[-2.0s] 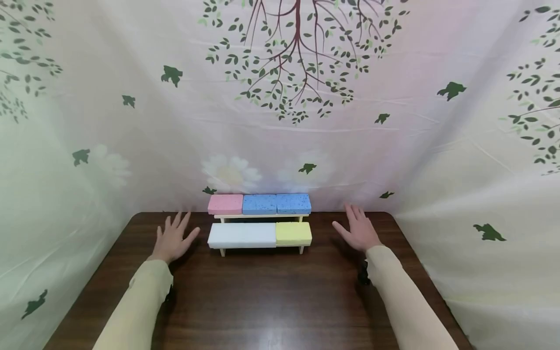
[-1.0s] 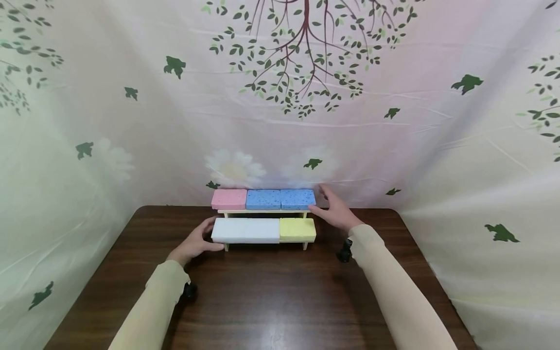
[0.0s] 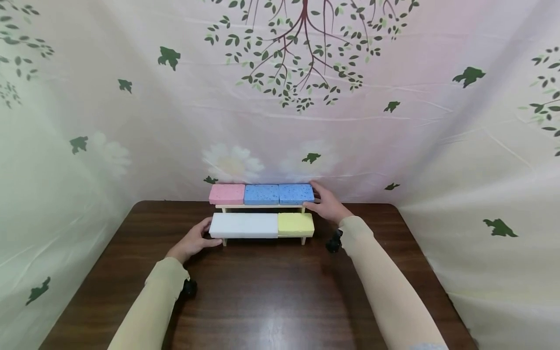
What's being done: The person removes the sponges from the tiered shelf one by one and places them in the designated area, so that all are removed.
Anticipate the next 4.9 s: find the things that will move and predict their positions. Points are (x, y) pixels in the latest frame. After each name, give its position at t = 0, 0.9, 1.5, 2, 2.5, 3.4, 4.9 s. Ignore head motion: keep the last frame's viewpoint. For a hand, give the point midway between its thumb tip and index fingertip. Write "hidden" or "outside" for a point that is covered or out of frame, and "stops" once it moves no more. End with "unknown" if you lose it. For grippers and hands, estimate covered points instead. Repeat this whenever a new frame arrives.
blue sponge: (297, 193) (304, 195) (320, 200) (335, 207) (339, 217) (334, 236) (330, 242)
right hand: (310, 192) (318, 194) (336, 201) (351, 208) (356, 219) (351, 237) (346, 242)

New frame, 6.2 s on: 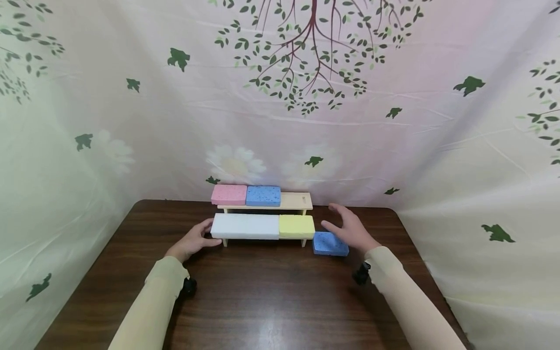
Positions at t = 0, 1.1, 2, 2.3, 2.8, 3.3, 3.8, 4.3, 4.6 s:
blue sponge: (263, 195) (263, 195) (263, 195) (263, 195) (264, 195) (265, 195) (269, 195) (276, 198) (282, 200)
right hand: (331, 214) (291, 197) (281, 195) (277, 195) (276, 195) (279, 193) (282, 193) (290, 196) (296, 200)

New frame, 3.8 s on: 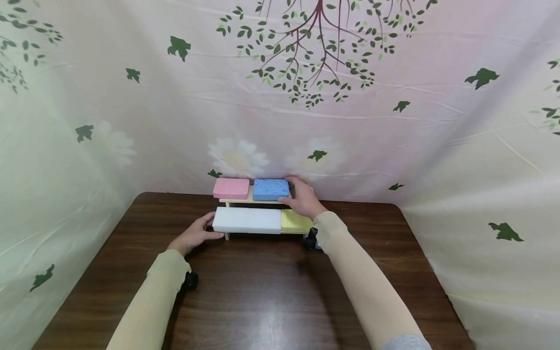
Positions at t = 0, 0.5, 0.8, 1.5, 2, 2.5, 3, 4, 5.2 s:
blue sponge: (271, 190) (278, 193) (285, 194) (294, 197) (307, 199) (323, 202) (341, 206) (362, 221) (369, 239)
right hand: (285, 188) (292, 191) (299, 195) (309, 197) (322, 200) (340, 204) (358, 209) (381, 223) (387, 240)

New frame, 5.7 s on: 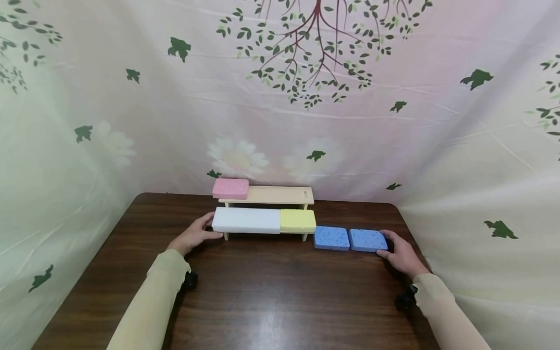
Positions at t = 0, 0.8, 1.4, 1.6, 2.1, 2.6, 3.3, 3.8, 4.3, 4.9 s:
right hand: (385, 243) (386, 245) (383, 244) (382, 239) (365, 218) (327, 203) (282, 196) (265, 193) (251, 191) (244, 191)

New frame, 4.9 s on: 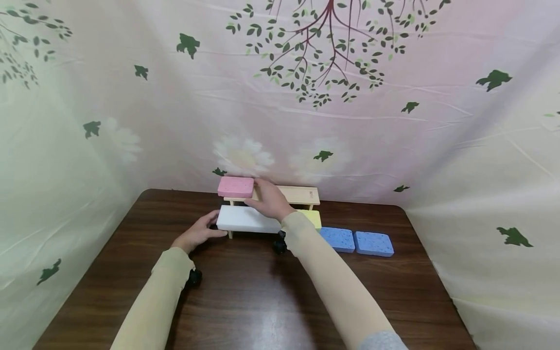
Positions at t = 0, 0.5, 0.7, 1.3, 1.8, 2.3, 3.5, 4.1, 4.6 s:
pink sponge: (235, 187) (235, 187) (236, 187) (235, 187) (237, 187) (243, 189) (277, 199) (287, 207) (300, 214)
right hand: (250, 190) (248, 190) (247, 189) (248, 189) (250, 187) (256, 189) (292, 203) (303, 210) (318, 217)

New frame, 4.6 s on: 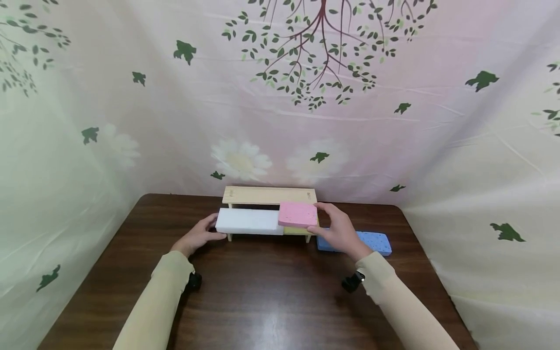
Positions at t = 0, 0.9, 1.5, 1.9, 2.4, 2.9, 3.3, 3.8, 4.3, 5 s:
pink sponge: (298, 215) (318, 239) (325, 253) (330, 260) (335, 264) stops
right hand: (315, 218) (335, 242) (341, 255) (347, 262) (351, 266) (356, 267) (357, 267) (357, 267) (357, 266) (346, 246)

